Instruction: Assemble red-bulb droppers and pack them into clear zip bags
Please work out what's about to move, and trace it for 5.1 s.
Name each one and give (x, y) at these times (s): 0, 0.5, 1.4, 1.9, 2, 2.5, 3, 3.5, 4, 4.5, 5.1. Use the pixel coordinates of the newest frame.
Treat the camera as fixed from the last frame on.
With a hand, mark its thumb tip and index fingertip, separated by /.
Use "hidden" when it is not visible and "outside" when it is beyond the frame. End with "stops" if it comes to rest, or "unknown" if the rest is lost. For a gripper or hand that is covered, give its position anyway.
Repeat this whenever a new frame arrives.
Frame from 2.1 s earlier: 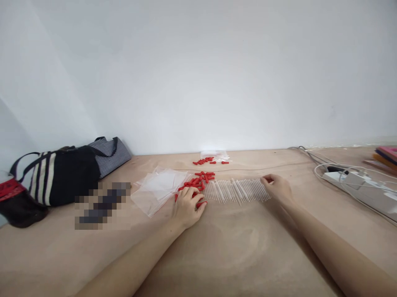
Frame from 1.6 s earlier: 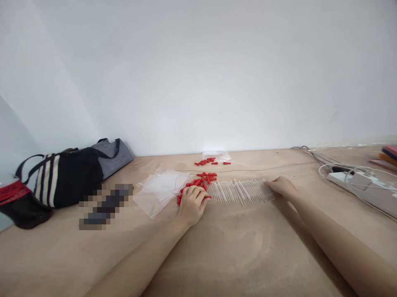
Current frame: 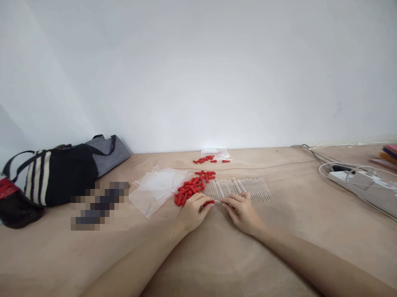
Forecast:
red rubber bulb: (209, 203) (209, 204) (208, 207) (207, 210) (207, 209) (235, 167) (261, 174) stops
clear glass dropper tube: (223, 203) (222, 206) (223, 207) (222, 209) (222, 209) (249, 177) (268, 185) stops
red rubber bulb: hidden hidden hidden hidden hidden hidden hidden (190, 208) (203, 206) (206, 201) (206, 202)
clear glass dropper tube: hidden hidden hidden hidden hidden hidden hidden (267, 190) (264, 181) (225, 200) (223, 203)
left hand: (212, 204)/(214, 203) (211, 205)/(214, 207) (211, 208)/(213, 210) (212, 209)/(211, 212) (212, 209)/(212, 212) (206, 206)/(204, 189) (199, 208)/(199, 201) (190, 209)/(194, 211) (204, 208)/(206, 208) (210, 204)/(211, 201) (210, 204)/(212, 202)
right hand: (226, 205)/(217, 202) (226, 207)/(216, 206) (221, 208)/(214, 209) (222, 207)/(218, 210) (222, 207)/(218, 210) (250, 180)/(243, 177) (268, 184)/(266, 185) (265, 186)/(266, 189) (261, 182)/(263, 189) (229, 203)/(221, 203) (226, 206)/(221, 209)

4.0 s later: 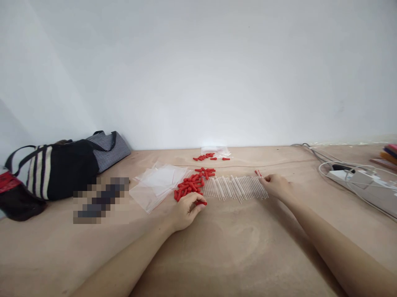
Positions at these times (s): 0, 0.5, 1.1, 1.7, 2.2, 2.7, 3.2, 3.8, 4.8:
clear glass dropper tube: (263, 179) (224, 197) (222, 200) stops
left hand: (203, 204)/(205, 205) (209, 201)/(211, 198) (210, 200)/(212, 199) (211, 201)/(213, 203) (211, 201)/(213, 203) (210, 201)/(217, 201) (210, 200)/(211, 197) (210, 202)/(214, 203) (213, 204)/(214, 202)
right hand: (260, 180)/(262, 187) (228, 200)/(220, 200) (225, 203)/(220, 206) (226, 204)/(220, 207) (233, 203)/(221, 203) (226, 203)/(220, 204) (225, 203)/(220, 206) (228, 205)/(219, 205) (224, 201)/(221, 206)

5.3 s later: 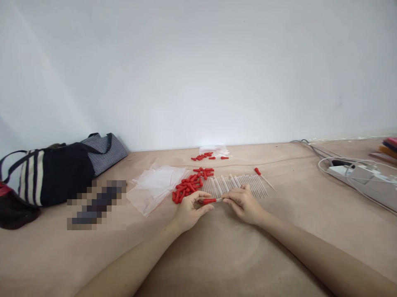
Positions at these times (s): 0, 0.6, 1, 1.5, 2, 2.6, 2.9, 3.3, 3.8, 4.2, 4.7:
red rubber bulb: (209, 200) (206, 200) (222, 182) (258, 173) stops
clear glass dropper tube: (225, 200) (223, 199) (237, 186) (266, 184) stops
red rubber bulb: hidden hidden hidden (195, 195) (195, 195) (195, 195) (196, 196) (206, 198) (207, 198) (207, 199) (208, 203)
clear glass dropper tube: hidden hidden hidden hidden hidden (262, 188) (263, 184) (241, 189) (223, 199) (223, 200) (223, 204)
left hand: (213, 208)/(212, 197) (213, 202)/(211, 201) (207, 202)/(204, 182) (197, 197)/(198, 192) (197, 195)/(199, 194) (197, 196)/(198, 194) (195, 197)/(195, 197) (206, 198)/(208, 197) (208, 200)/(211, 199) (210, 200)/(210, 200) (212, 204)/(212, 205)
right hand: (225, 199)/(221, 204) (223, 200)/(219, 203) (237, 185)/(234, 188) (263, 180)/(264, 185) (265, 183)/(265, 187) (258, 181)/(263, 189) (259, 179)/(262, 188) (237, 189)/(235, 189) (226, 202)/(220, 203) (225, 203)/(220, 205) (227, 205)/(222, 208)

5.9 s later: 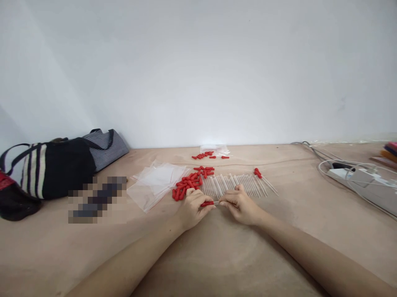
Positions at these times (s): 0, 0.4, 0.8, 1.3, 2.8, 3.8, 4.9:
red rubber bulb: (208, 203) (209, 206) (253, 167) (262, 174) hidden (266, 173) (266, 173)
clear glass dropper tube: (223, 203) (224, 206) (264, 178) (269, 185) hidden (271, 187) (271, 187)
red rubber bulb: hidden hidden hidden hidden (199, 192) (206, 196) (207, 205)
clear glass dropper tube: hidden hidden hidden hidden (259, 182) (222, 198) (222, 205)
left hand: (215, 206)/(212, 205) (216, 208)/(214, 210) (195, 191)/(196, 186) (195, 193)/(197, 191) (199, 191)/(202, 193) (209, 198)/(210, 197) (213, 205)/(213, 208)
right hand: (222, 202)/(219, 208) (220, 205)/(219, 212) (262, 176)/(259, 178) (267, 183)/(265, 184) (255, 176)/(257, 184) (225, 201)/(216, 199) (231, 206)/(217, 206)

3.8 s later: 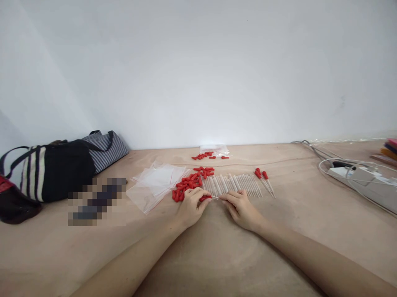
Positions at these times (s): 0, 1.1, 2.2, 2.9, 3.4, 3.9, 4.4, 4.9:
red rubber bulb: (206, 197) (208, 206) (211, 202) (226, 176) (255, 174) stops
clear glass dropper tube: (223, 199) (223, 205) (226, 203) (242, 184) (263, 185) hidden hidden hidden
clear glass dropper tube: hidden hidden hidden hidden hidden hidden (258, 187) (254, 178)
left hand: (210, 199)/(211, 197) (213, 206)/(213, 209) (215, 204)/(215, 204) (211, 206)/(208, 187) (197, 194)/(198, 191) (195, 191)/(195, 189) (209, 168)/(206, 168) (209, 170)/(210, 171)
right hand: (225, 202)/(217, 200) (231, 207)/(217, 207) (226, 204)/(218, 205) (240, 184)/(237, 187) (260, 180)/(260, 183) (254, 181)/(257, 187) (255, 180)/(259, 186) (253, 176)/(255, 182)

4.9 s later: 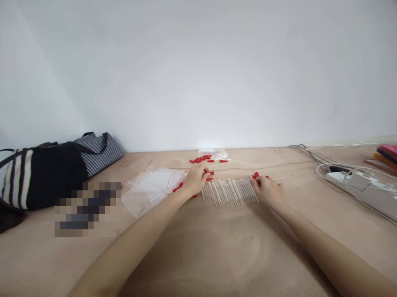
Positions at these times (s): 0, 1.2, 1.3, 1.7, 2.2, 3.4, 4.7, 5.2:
red rubber bulb: (208, 172) (205, 208) (204, 210) (207, 213) (207, 213) (244, 176) (251, 180) (251, 180)
clear glass dropper tube: (254, 183) (222, 211) (222, 213) (223, 214) (223, 214) (255, 187) hidden hidden
red rubber bulb: hidden hidden hidden hidden hidden hidden (204, 177) (209, 193)
clear glass dropper tube: hidden hidden hidden hidden hidden hidden (256, 193) (255, 180)
left hand: (207, 175)/(209, 175) (210, 210)/(211, 209) (210, 210)/(211, 210) (211, 214)/(212, 214) (212, 215)/(213, 214) (206, 210)/(201, 186) (209, 178)/(202, 179) (211, 194)/(210, 196)
right hand: (253, 181)/(254, 187) (224, 214)/(218, 216) (224, 214)/(218, 216) (228, 215)/(219, 216) (223, 214)/(216, 216) (251, 186)/(249, 191) (254, 186)/(256, 192) (253, 180)/(255, 187)

